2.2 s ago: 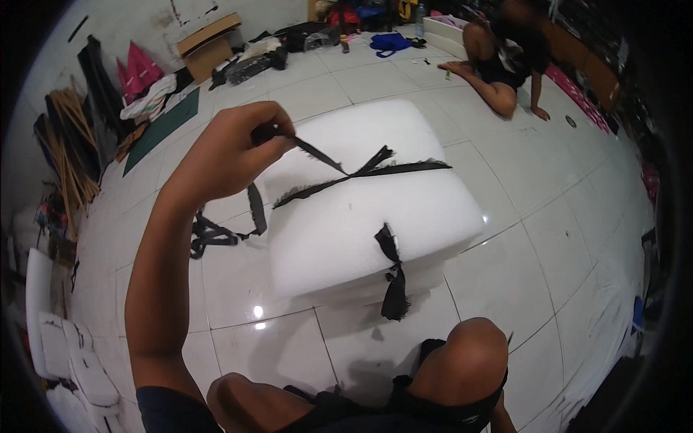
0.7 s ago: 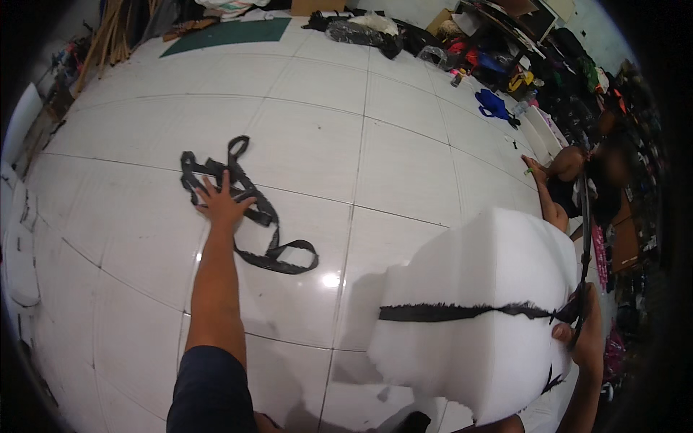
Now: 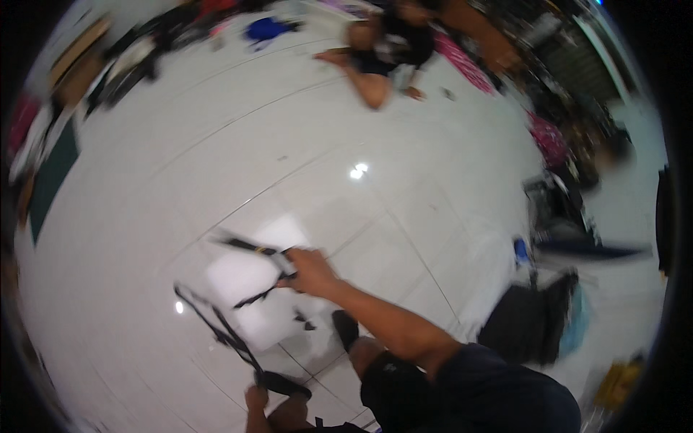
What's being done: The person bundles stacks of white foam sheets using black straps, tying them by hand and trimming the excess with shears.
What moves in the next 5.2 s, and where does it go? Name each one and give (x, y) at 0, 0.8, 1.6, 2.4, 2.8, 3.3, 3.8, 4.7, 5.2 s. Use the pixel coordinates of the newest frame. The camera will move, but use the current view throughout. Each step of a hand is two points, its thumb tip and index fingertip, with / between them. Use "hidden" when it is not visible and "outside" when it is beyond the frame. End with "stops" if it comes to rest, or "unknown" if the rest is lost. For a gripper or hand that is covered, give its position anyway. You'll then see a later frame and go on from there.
long black strap: (225, 333) (577, 276) (551, 180) (514, 106) (547, 118) (565, 143) hidden hidden hidden
black-handled shears: (263, 252) (536, 299) (575, 202) (526, 204) (530, 178) (554, 185) (546, 136) (530, 137) (514, 129)
left hand: (262, 385)/(259, 390) (583, 264)/(574, 267) (552, 173)/(549, 179) (515, 98)/(510, 100) (549, 122)/(547, 124) (566, 146)/(564, 148) (583, 178)/(582, 180) (557, 189)/(554, 191) (550, 240)/(546, 244)
right hand: (279, 284)/(290, 259) (535, 311)/(525, 306) (572, 189)/(567, 195) (525, 194)/(522, 197) (531, 171)/(527, 172) (552, 176)/(548, 171) (543, 134)/(541, 127) (531, 140)/(526, 134) (515, 132)/(512, 129)

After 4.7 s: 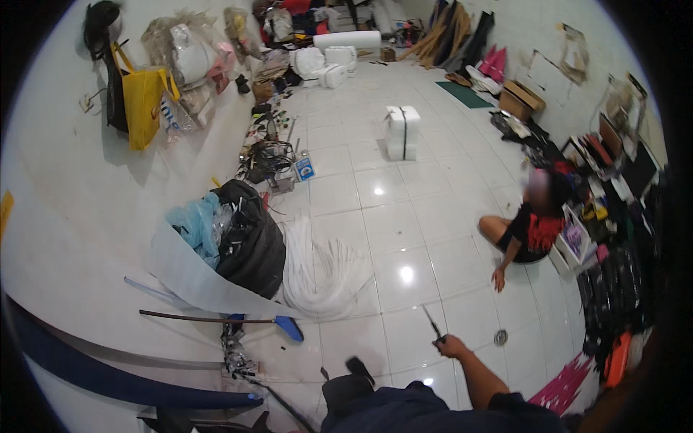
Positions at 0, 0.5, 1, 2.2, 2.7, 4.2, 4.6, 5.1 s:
black-handled shears: (435, 328) (449, 287) (414, 142) (344, 76) (307, 75) (277, 107) stops
left hand: (305, 418)/(304, 416) (298, 257)/(295, 260) (327, 225)/(326, 225) (313, 131)/(313, 134) (278, 89)/(278, 92) (305, 70)/(304, 77) (308, 85)/(307, 88) (283, 83)/(283, 87)
right hand: (428, 345)/(437, 349) (444, 303)/(449, 312) (417, 156)/(423, 162) (350, 80)/(355, 82) (311, 77)/(315, 81) (289, 108)/(289, 110) (331, 88)/(335, 88) (345, 89)/(347, 93)

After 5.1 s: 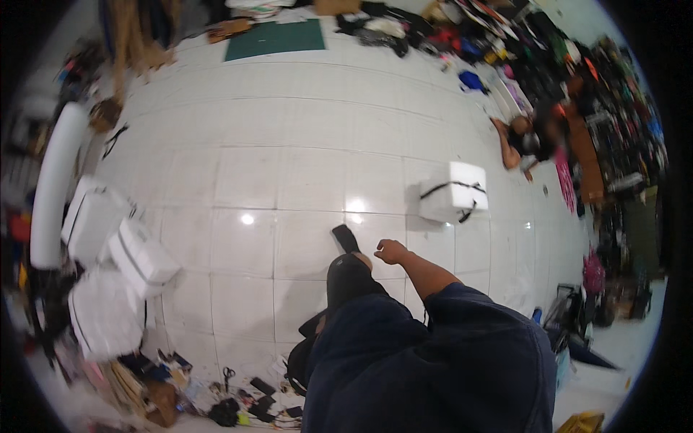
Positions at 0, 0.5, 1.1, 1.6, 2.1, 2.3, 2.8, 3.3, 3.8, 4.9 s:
white foam bundle with frayed black strap: (456, 192) (458, 180) (452, 183) (365, 133) (295, 85) (299, 66) (299, 21) (302, 2) (321, 7) outside
left hand: (295, 405)/(297, 403) (287, 288)/(281, 294) (290, 260)/(282, 268) (240, 310)/(246, 313) (173, 240)/(177, 245) (175, 209)/(179, 215) (172, 141)/(175, 148) (165, 58)/(167, 62) (185, 52)/(184, 55) (272, 9)/(270, 14)
right hand: (374, 254)/(379, 248) (461, 205)/(464, 196) (449, 204)/(453, 201) (385, 143)/(391, 147) (329, 91)/(331, 99) (321, 77)/(324, 84) (318, 32)/(320, 38) (324, 8)/(324, 14) (343, 16)/(342, 22) (381, 5)/(382, 8)

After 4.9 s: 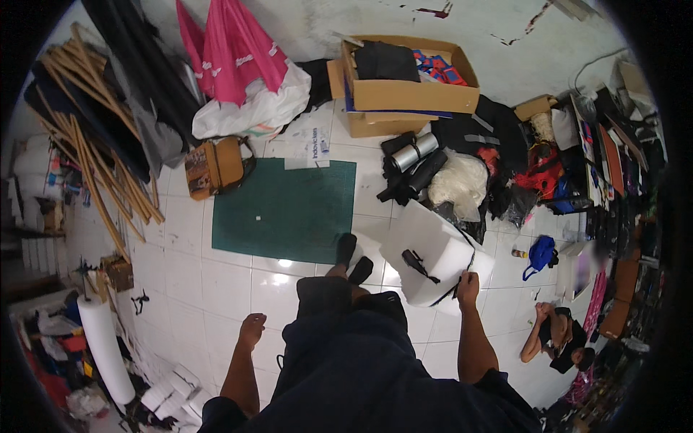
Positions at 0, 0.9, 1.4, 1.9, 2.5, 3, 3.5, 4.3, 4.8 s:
white foam bundle with frayed black strap: (435, 255) (437, 232) (424, 205) (379, 193) (328, 163) (293, 149) (297, 131) stops
left hand: (264, 318)/(263, 317) (255, 297)/(256, 296) (270, 314)/(270, 314) (272, 350)/(273, 349) (268, 376)/(269, 374) (338, 379)/(342, 377) (358, 379)/(362, 375) (308, 422)/(313, 416) outside
right hand: (464, 270)/(463, 276) (457, 231)/(457, 237) (442, 195)/(446, 199) (384, 178)/(390, 182) (315, 144)/(321, 149) (278, 143)/(281, 143) (274, 263)/(280, 253) (192, 346)/(190, 338) (177, 411)/(177, 406)

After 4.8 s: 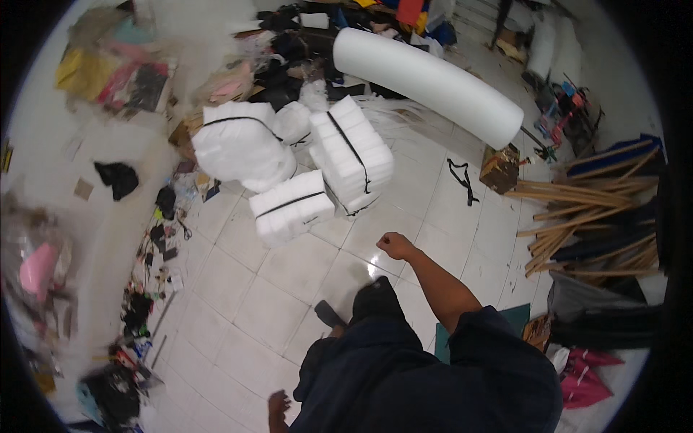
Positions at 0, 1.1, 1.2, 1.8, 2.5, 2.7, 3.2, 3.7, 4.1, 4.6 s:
white foam bundle with thin knotted strap: (351, 149) (354, 167) (360, 169) (413, 326) outside outside outside outside outside outside
left hand: (280, 392)/(282, 393) (222, 242)/(222, 244) (225, 236)/(225, 239) (379, 293)/(384, 310) (477, 419)/(466, 421) (498, 428)/(486, 427) outside outside (458, 417)/(452, 411) outside
right hand: (377, 243)/(382, 242) (367, 163)/(370, 169) (370, 166)/(373, 172) (423, 374)/(428, 370) outside outside outside outside outside (490, 411)/(491, 407)

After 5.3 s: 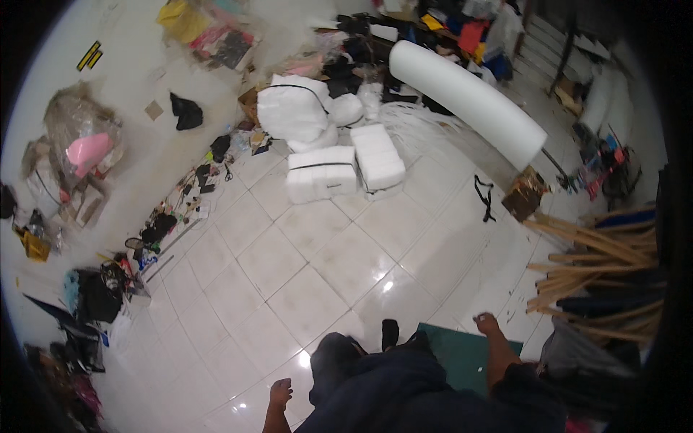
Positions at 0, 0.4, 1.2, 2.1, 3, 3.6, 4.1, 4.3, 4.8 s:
large uneven white foam bundle with wide strap: (293, 109) (293, 109) (293, 109) (339, 98) (317, 362) (242, 348) (256, 408) outside outside
narrow white foam bundle with black strap: (322, 173) (322, 173) (322, 173) (322, 173) (318, 163) (362, 209) (416, 269) (450, 337) outside
left hand: (289, 381)/(291, 384) (289, 353)/(291, 359) (257, 284)/(263, 289) (251, 203)/(250, 210) (304, 170)/(302, 170) (310, 180)/(311, 179) (400, 243)/(401, 238) (450, 316)/(443, 308) (507, 427)/(505, 423)
right hand: (471, 318)/(478, 317) (398, 203)/(405, 201) (310, 103)/(314, 107) (355, 93)/(361, 92) (291, 364)/(287, 372) (228, 344)/(222, 346) (248, 414)/(244, 408) outside outside

